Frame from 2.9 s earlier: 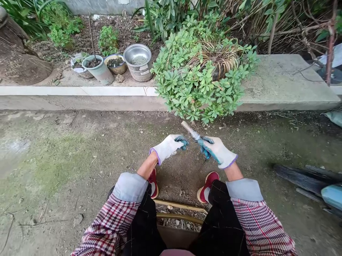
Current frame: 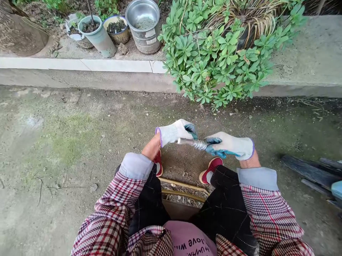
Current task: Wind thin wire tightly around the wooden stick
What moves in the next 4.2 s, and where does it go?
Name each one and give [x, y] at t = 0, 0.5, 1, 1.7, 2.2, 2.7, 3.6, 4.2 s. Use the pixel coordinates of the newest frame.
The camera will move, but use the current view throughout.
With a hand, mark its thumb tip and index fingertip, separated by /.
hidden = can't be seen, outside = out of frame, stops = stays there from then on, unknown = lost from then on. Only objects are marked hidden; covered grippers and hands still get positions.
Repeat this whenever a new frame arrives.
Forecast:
wooden stick wrapped with wire: [199, 144] [210, 119] [196, 146] [216, 119] [203, 121] [197, 128] [182, 137] [197, 133]
thin wire: hidden [203, 123] [194, 137] [204, 124] [183, 106] [182, 108] hidden hidden
right hand: [204, 151]/[209, 151] [207, 124]/[209, 128] [201, 150]/[207, 151] [211, 124]/[213, 125] [201, 130]/[207, 131] [196, 135]/[204, 139] [225, 117]/[226, 123] [222, 116]/[217, 122]

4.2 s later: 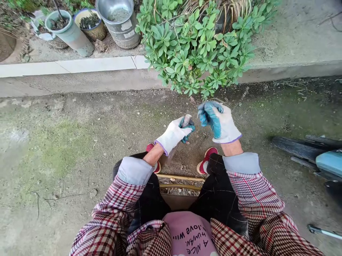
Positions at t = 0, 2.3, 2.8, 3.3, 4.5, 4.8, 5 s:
wooden stick wrapped with wire: [185, 124] hidden hidden hidden outside stops
right hand: [204, 103]/[202, 111] [251, 163]/[244, 163] [237, 158]/[231, 161] [258, 170]/[251, 165] [223, 248]/[218, 238] [224, 240]/[217, 237] [225, 241]/[218, 238]

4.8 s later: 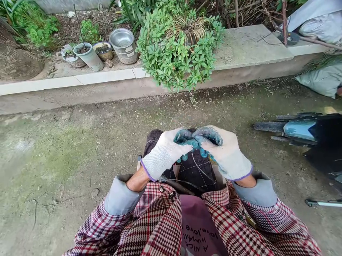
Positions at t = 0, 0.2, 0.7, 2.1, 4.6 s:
thin wire: [193, 153] [193, 152] [189, 156] [193, 139] [202, 138]
left hand: [193, 145]/[194, 144] [192, 145]/[190, 149] [198, 152]/[193, 153] [186, 144]/[185, 152] [173, 135]/[174, 142]
right hand: [197, 140]/[193, 139] [199, 143]/[193, 139] [207, 144]/[198, 131] [196, 148]/[186, 138] [210, 133]/[209, 134]

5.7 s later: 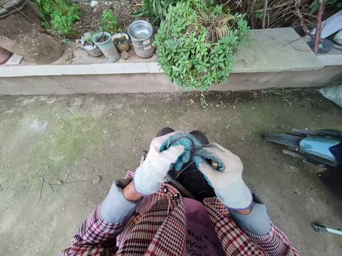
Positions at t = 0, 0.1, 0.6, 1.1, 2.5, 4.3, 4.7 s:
thin wire: [188, 151] [189, 156] [194, 149] [193, 150] [200, 153] [194, 165] [199, 158]
left hand: [192, 146]/[194, 150] [192, 149]/[195, 154] [193, 158]/[194, 161] [193, 163]/[192, 165] [195, 159]/[199, 162] unknown
right hand: [197, 158]/[192, 160] [194, 162]/[187, 163] [198, 146]/[189, 143] [195, 150]/[187, 145] [204, 155]/[193, 152] [205, 155]/[195, 152] [204, 154]/[196, 147]

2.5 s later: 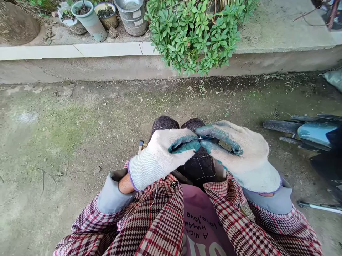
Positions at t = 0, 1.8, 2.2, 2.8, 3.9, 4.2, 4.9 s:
thin wire: [199, 140] [193, 153] [198, 146] [198, 151] [199, 135] [199, 136] [199, 138]
right hand: [203, 142]/[192, 140] [205, 142]/[193, 140] [204, 141]/[195, 134] [204, 143]/[199, 140] [209, 136]/[206, 135] [210, 140]/[203, 139] [201, 143]/[201, 143]

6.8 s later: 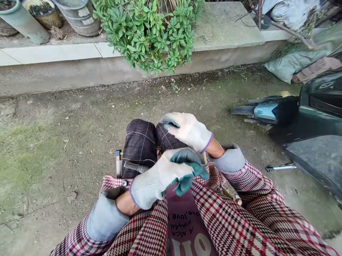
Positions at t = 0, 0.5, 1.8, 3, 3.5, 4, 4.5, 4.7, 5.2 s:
thin wire: [182, 153] [180, 142] [170, 136] [168, 136] [167, 137] [169, 138] stops
left hand: [205, 172]/[200, 172] [172, 153]/[172, 154] [171, 141]/[162, 143] [165, 141]/[166, 142] [167, 139]/[167, 140] [166, 142]/[168, 143] [168, 144]/[171, 144] [168, 144]/[172, 143] [174, 142]/[167, 149]
right hand: [167, 127]/[162, 125] [186, 131]/[183, 136] [176, 137]/[173, 133] [168, 136]/[170, 135] [169, 139]/[169, 138] [169, 140]/[170, 137] [175, 141]/[173, 139] [175, 140]/[172, 139] [172, 139]/[167, 137]

